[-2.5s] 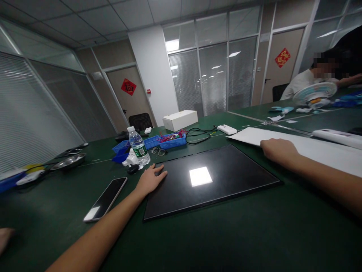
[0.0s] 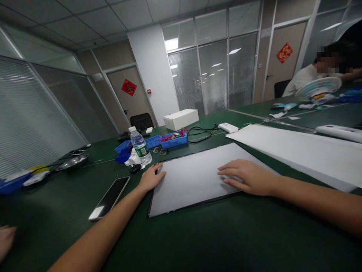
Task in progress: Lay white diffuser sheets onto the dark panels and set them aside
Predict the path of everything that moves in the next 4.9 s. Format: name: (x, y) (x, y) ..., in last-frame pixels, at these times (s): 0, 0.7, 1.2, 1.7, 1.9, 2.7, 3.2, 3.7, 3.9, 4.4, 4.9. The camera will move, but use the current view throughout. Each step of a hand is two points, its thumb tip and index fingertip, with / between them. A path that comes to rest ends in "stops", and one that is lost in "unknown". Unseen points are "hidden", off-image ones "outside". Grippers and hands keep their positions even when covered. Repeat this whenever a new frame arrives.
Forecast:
translucent diffuser sheet: (300, 150) (300, 150) (300, 150) (308, 147) (302, 142) (219, 173) (212, 175) (208, 177) (208, 177) (208, 177) hidden
translucent diffuser sheet: hidden hidden hidden hidden hidden (308, 151) (308, 151) (308, 151) (308, 151) (310, 151) (255, 160)
right hand: (227, 181)/(218, 175) (242, 159)/(247, 160) (250, 151)/(252, 145) (265, 144)/(268, 147) (264, 141)/(267, 142) (229, 197)/(221, 192) (231, 200)/(218, 196) (232, 174)/(222, 167) (248, 152)/(246, 142) (262, 147)/(266, 149) (242, 160)/(243, 162)

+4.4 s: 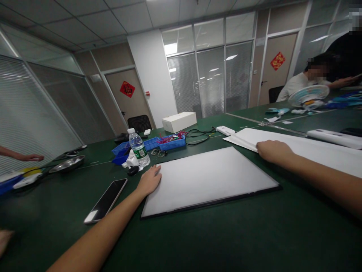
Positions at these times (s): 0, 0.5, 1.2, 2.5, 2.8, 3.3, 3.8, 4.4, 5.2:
translucent diffuser sheet: (300, 153) (250, 161) (212, 175) (205, 178) (205, 178) hidden hidden hidden hidden
opaque white sheet: hidden (301, 150) (301, 150) hidden (285, 155) (218, 173) (211, 175) (206, 176) (206, 177)
right hand: (257, 150)/(261, 151) (238, 162)/(240, 164) (225, 200)/(216, 196) unknown

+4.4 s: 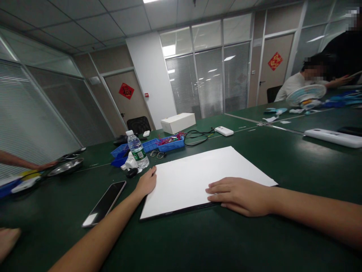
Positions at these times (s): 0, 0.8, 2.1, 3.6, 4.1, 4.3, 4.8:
dark glossy display panel: (192, 209) (192, 209) (209, 173) hidden (284, 134) stops
opaque white sheet: (203, 178) (203, 179) (209, 160) hidden hidden hidden hidden
left hand: (154, 175)/(156, 168) (158, 175)/(159, 170) (161, 180)/(166, 170) (163, 175)/(164, 170) stops
right hand: (227, 207)/(208, 201) (224, 204)/(212, 195) (235, 168)/(229, 163) unknown

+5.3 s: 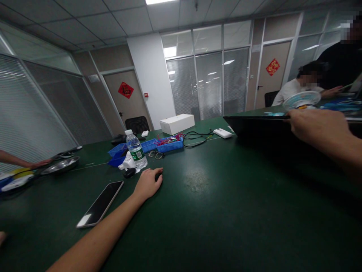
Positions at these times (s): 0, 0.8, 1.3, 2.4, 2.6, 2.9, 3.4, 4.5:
dark glossy display panel: (283, 134) (206, 178) (198, 175) (199, 175) (199, 175) (199, 175) (199, 175) hidden
opaque white sheet: hidden (297, 154) (297, 154) (300, 153) (300, 153) (302, 150) (227, 160) (202, 175)
left hand: (162, 175)/(164, 169) (144, 163)/(152, 166) (159, 176)/(160, 169) (164, 176)/(161, 168) (163, 176)/(161, 168) (163, 176)/(161, 168) (160, 171)/(159, 166) (162, 177)/(162, 170)
right hand: (292, 119)/(296, 123) (230, 189)/(230, 181) (233, 171)/(227, 159) unknown

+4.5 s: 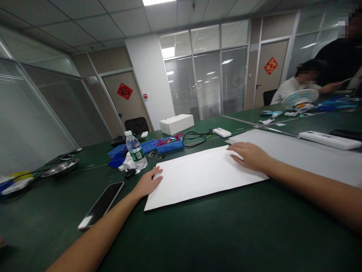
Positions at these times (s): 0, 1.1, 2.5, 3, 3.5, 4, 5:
translucent diffuser sheet: (303, 156) (300, 152) (218, 173) (210, 177) (202, 175) stops
opaque white sheet: (203, 174) (156, 198) (156, 198) (156, 198) hidden hidden hidden
right hand: (234, 158)/(229, 151) (251, 148)/(255, 149) (223, 192)/(214, 189) (226, 202)/(208, 191) (229, 194)/(213, 180) (228, 193)/(213, 185) (232, 165)/(232, 156)

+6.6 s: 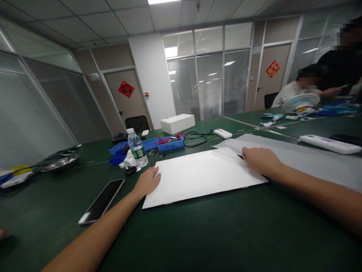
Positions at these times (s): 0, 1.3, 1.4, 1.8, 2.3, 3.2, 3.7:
translucent diffuser sheet: (286, 159) (210, 173) (210, 175) (204, 174) (201, 174) stops
right hand: (245, 157)/(247, 157) (225, 174)/(225, 173) (224, 176)/(222, 174) (225, 183)/(218, 176) (226, 194)/(214, 179) (228, 191)/(216, 173) (249, 155)/(254, 153)

